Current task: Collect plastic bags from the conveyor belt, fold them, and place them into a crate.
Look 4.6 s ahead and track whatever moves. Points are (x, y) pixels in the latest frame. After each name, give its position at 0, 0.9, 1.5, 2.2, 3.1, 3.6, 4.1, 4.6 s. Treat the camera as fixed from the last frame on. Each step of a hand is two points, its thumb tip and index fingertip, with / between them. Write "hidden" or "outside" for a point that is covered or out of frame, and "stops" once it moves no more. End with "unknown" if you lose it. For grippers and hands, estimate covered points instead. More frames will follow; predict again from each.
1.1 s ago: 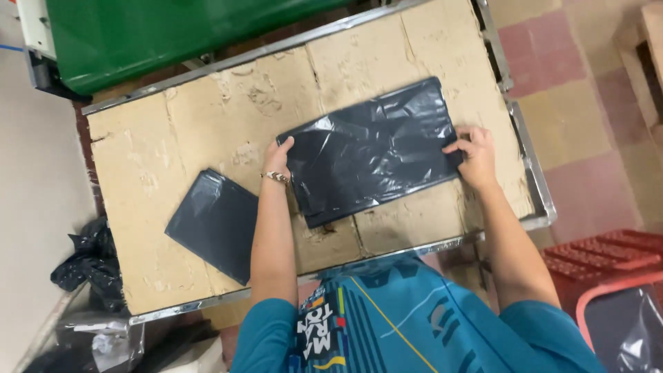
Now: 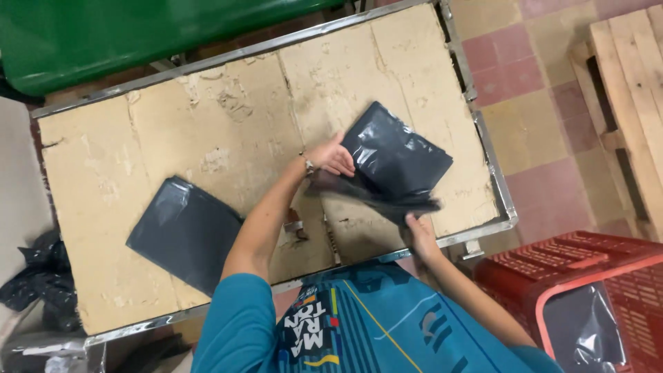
black plastic bag: (392, 166) (361, 211) (178, 241) (170, 240) outside (570, 343) (559, 340) outside
left hand: (343, 133)/(357, 164) (287, 227)/(288, 225) (147, 216)/(136, 212) (166, 198)/(146, 190) outside (553, 315)/(538, 292) (537, 309)/(525, 286) (389, 230)/(391, 231)
right hand: (414, 210)/(405, 211) (378, 207)/(384, 198) (227, 239)/(234, 230) (182, 314)/(176, 288) outside (572, 346)/(566, 343) (548, 361)/(549, 369) (497, 313)/(486, 298)

